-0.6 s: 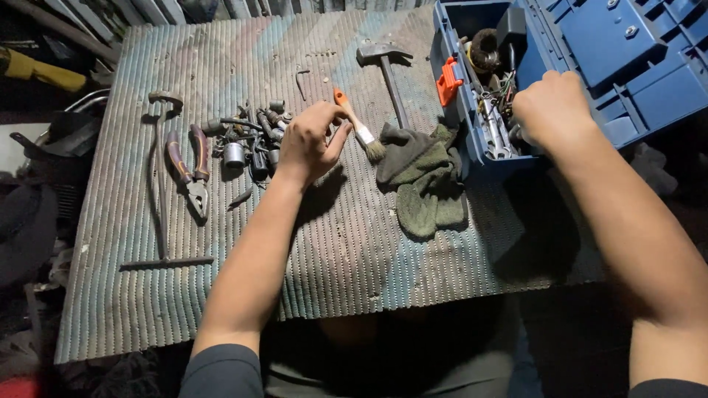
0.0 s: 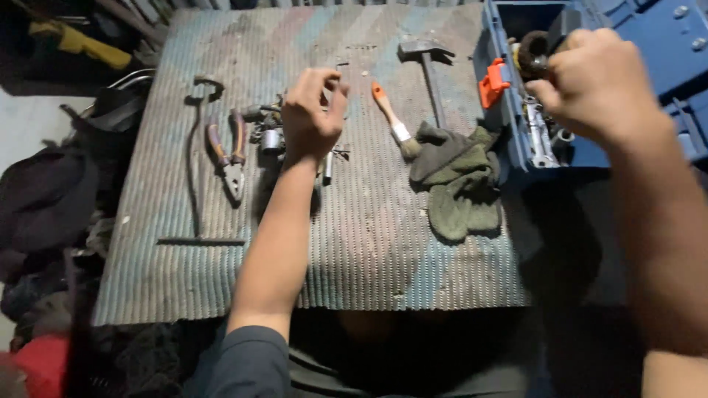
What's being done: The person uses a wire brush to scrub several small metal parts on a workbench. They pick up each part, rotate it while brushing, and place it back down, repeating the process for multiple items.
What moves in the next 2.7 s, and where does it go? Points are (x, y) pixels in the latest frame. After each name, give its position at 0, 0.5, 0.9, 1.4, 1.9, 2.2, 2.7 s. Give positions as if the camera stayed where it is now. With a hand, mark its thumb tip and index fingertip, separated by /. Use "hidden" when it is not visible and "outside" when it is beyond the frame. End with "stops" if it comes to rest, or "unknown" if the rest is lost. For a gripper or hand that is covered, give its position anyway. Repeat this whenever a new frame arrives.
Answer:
small brush with orange handle: (395, 119) (388, 113) (404, 77) (418, 76) (428, 66) (407, 75) (371, 102)
small L-shaped hex key: (340, 71) (340, 71) (340, 71) (340, 64) (340, 57) (338, 67) (360, 79)
left hand: (343, 83)/(340, 79) (314, 70)/(306, 67) (322, 90)/(311, 82) (346, 82)/(339, 88) (336, 74)/(334, 73) (330, 85)/(327, 84) (347, 90)/(351, 96)
right hand: (526, 86)/(559, 87) (381, 125)/(406, 121) (397, 86)/(403, 86) (407, 81)/(409, 79) (420, 64)/(418, 53) (396, 72)/(402, 77) (363, 98)/(352, 98)

